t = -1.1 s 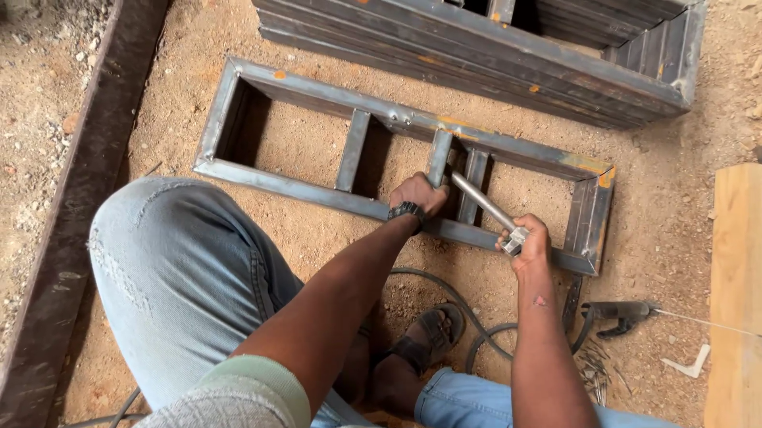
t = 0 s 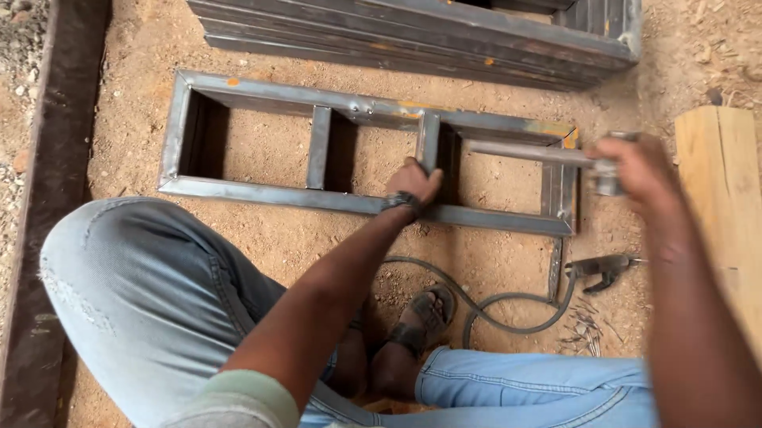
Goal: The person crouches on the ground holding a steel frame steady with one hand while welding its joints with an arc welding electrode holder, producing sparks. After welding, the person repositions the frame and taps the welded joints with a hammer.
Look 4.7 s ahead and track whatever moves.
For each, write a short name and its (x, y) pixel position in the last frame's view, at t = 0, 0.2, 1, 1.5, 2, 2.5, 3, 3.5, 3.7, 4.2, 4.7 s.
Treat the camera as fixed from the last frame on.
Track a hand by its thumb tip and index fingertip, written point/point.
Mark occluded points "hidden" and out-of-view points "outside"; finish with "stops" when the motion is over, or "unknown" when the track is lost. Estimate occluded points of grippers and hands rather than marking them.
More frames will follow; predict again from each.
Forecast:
metal-handled hammer: (560, 156) (618, 187) (582, 205) (706, 207) (516, 250) (509, 236) (503, 237) (509, 229) (533, 176) (489, 152) (490, 163)
short square steel tube crosspiece: (426, 152) (438, 157) (456, 160) (457, 164) (463, 164) (461, 164) (460, 169) (462, 169) (466, 162) stops
left hand: (438, 171)/(414, 171) (450, 175)/(422, 172) (470, 174)/(441, 172) (472, 172)/(444, 168) (480, 163)/(451, 162) (474, 166)/(445, 151) (473, 171)/(446, 154) (475, 173)/(445, 152) (476, 176)/(442, 164) (473, 179)/(442, 182) (473, 179)/(445, 188)
right hand: (594, 154)/(591, 159) (643, 189)/(648, 193) (603, 214)/(615, 211) (680, 206)/(714, 169) (492, 254)/(511, 248) (480, 248)/(497, 235) (486, 234)/(493, 228) (494, 225)/(503, 229) (521, 160)/(517, 183) (486, 130)/(480, 158) (487, 134)/(481, 165)

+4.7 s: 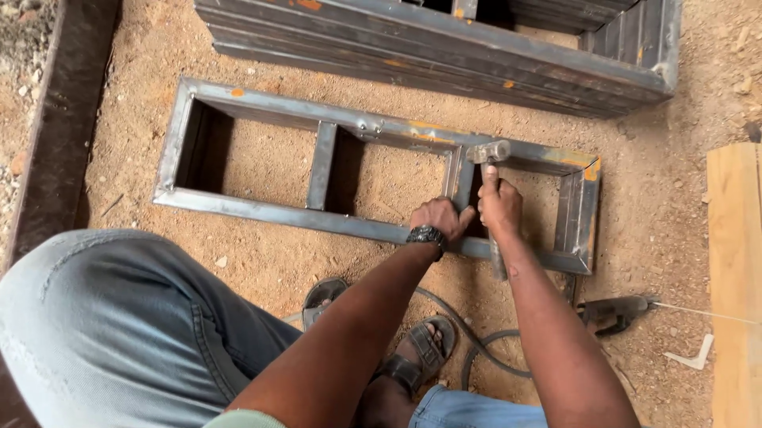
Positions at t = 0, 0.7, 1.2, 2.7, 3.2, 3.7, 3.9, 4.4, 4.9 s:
metal-handled hammer: (492, 196) (486, 205) (499, 215) (479, 280) (471, 280) (478, 270) (487, 231) (485, 220) (430, 235)
short square steel tube crosspiece: (463, 188) (459, 190) (459, 192) (463, 202) (461, 203) (461, 203) (458, 200) (457, 197) (439, 186)
left hand: (474, 211)/(445, 218) (475, 214)/(444, 221) (473, 212)/(442, 213) (470, 215)/(447, 221) (467, 215)/(444, 222) (468, 212)/(447, 220) (470, 220)/(445, 219) (465, 220)/(438, 203) (323, 187)/(306, 177)
right hand: (489, 167)/(482, 197) (512, 173)/(485, 190) (509, 177)/(488, 204) (493, 248)/(471, 267) (471, 256)/(461, 277) (484, 240)/(470, 262) (494, 201)/(478, 224) (484, 191)/(472, 213) (422, 220)/(423, 229)

